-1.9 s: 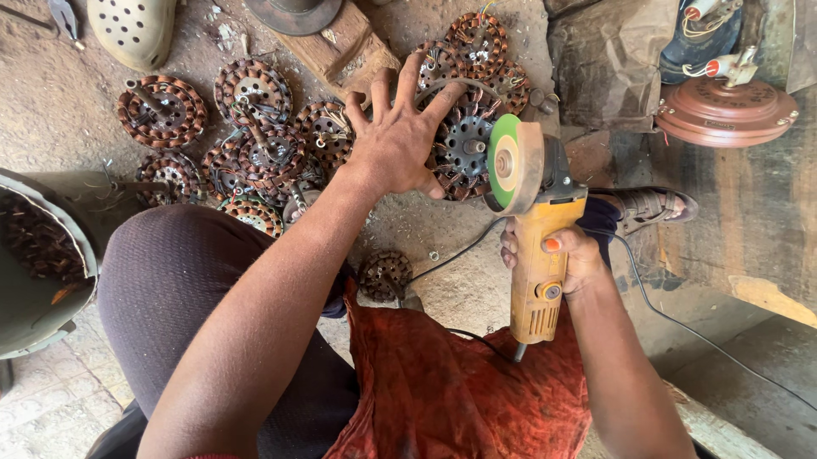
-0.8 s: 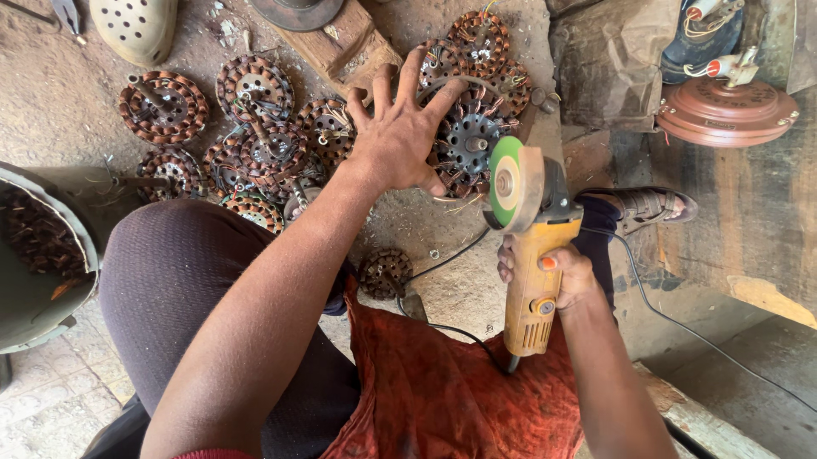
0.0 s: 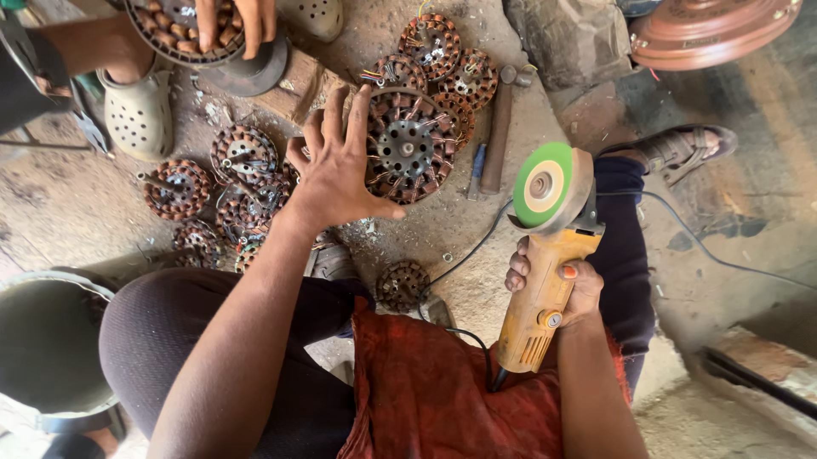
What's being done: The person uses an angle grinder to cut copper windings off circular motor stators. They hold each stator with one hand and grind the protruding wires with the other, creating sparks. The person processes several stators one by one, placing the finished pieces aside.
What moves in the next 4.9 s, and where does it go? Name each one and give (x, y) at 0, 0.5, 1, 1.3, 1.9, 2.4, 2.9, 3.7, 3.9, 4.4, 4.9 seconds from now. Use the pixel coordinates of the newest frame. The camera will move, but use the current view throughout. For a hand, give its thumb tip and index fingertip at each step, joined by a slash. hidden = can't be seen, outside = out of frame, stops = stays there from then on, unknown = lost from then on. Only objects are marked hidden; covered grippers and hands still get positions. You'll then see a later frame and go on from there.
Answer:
yellow angle grinder with green disc: (551, 255) (561, 257) (557, 251) (558, 259) (576, 262) (588, 262) (585, 260) (582, 253) (583, 251) (571, 255) (521, 232)
dark stator with cut copper windings: (406, 147) (410, 145) (212, 153) (226, 148) (269, 133) stops
rusty brown stator with copper windings: (403, 284) (403, 284) (403, 284) (403, 284) (397, 284) (403, 290) (393, 235) (362, 97) (372, 106) (389, 142) (393, 143)
left hand: (396, 222)/(363, 88) (417, 200)/(377, 88) (225, 207)/(173, 100) (251, 176)/(164, 70) (388, 288)/(388, 285) (409, 264)/(402, 268) (391, 247)/(392, 229) (316, 88)/(332, 88) (327, 100)/(342, 97) (370, 154)/(340, 102) (403, 207)/(366, 80)
right hand: (571, 272)/(525, 248) (583, 270)/(540, 239) (573, 262)/(539, 236) (579, 270)/(542, 242) (598, 276)/(555, 257) (607, 279)/(563, 255) (606, 277)/(562, 251) (600, 265)/(560, 237) (601, 262)/(559, 236) (592, 266)/(552, 233) (545, 246)/(500, 219)

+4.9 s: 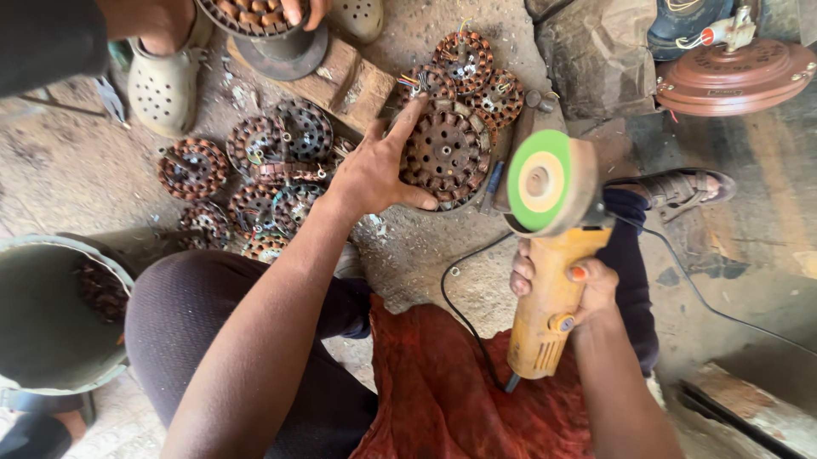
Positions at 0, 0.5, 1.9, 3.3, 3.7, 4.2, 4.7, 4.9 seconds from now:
yellow angle grinder with green disc: (555, 255) (532, 235) (533, 234) (542, 234) (552, 225) (546, 219) (544, 217) (548, 223)
left hand: (437, 216)/(420, 86) (443, 210)/(412, 83) (436, 213)/(424, 88) (450, 213)/(414, 82) (436, 208)/(438, 87) (434, 204)/(449, 90) stops
right hand: (581, 272)/(533, 239) (551, 249)/(505, 231) (548, 247)/(504, 231) (556, 248)/(510, 229) (566, 237)/(521, 216) (559, 230)/(520, 208) (558, 231)/(521, 206) (561, 237)/(523, 212)

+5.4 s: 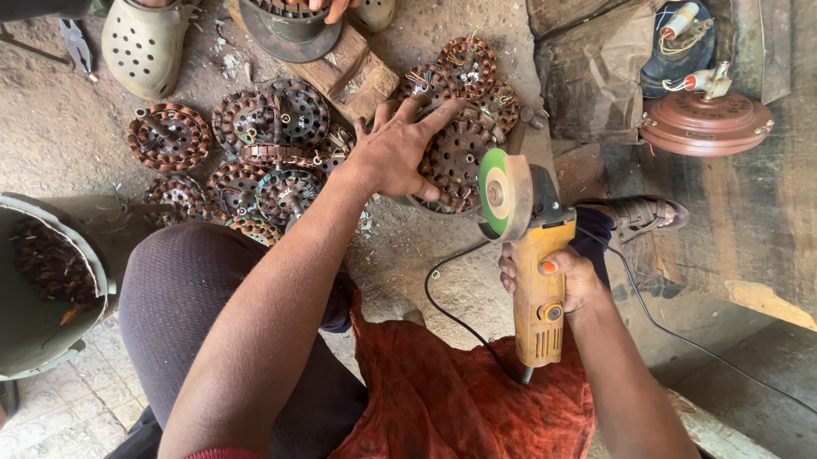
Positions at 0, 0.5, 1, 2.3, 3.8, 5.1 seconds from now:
yellow angle grinder with green disc: (537, 252) (543, 267) (549, 242) (547, 247) (538, 236) (539, 258)
left hand: (428, 209)/(461, 101) (431, 207)/(442, 84) (430, 214)/(463, 100) (435, 215)/(466, 101) (430, 222)/(464, 106) (430, 224)/(462, 111)
right hand: (553, 266)/(514, 241) (555, 283)/(516, 259) (564, 256)/(521, 233) (559, 261)/(519, 238) (551, 250)/(512, 225) (552, 269)/(514, 247)

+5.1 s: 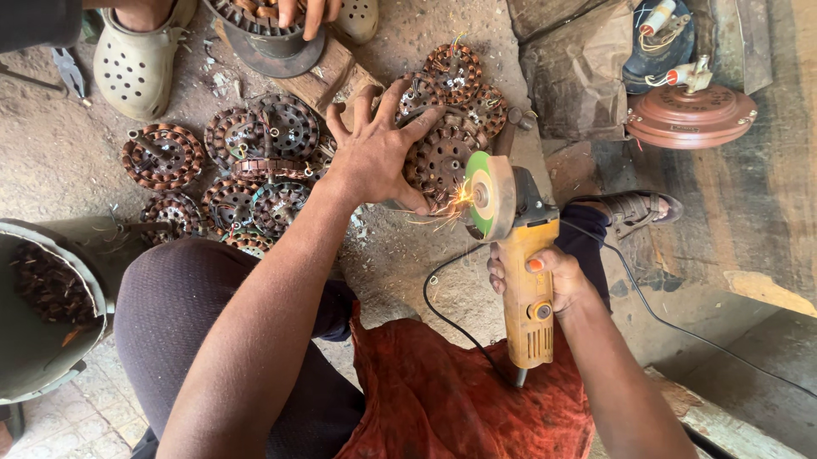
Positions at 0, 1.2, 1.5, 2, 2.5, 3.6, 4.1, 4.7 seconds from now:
yellow angle grinder with green disc: (526, 255) (526, 240) (524, 240) (526, 237) (526, 238) (528, 262) (547, 256) (527, 241)
left hand: (416, 228)/(441, 115) (411, 227)/(441, 114) (411, 228)/(442, 113) (411, 229)/(441, 112) (413, 229)/(439, 111) (413, 230)/(442, 115) (427, 226)/(425, 105) (415, 227)/(433, 110)
right hand: (539, 266)/(501, 246) (541, 250)/(500, 229) (538, 252)/(497, 231) (541, 248)/(499, 227) (541, 249)/(500, 231) (538, 274)/(497, 259) (565, 272)/(519, 248) (539, 253)/(499, 232)

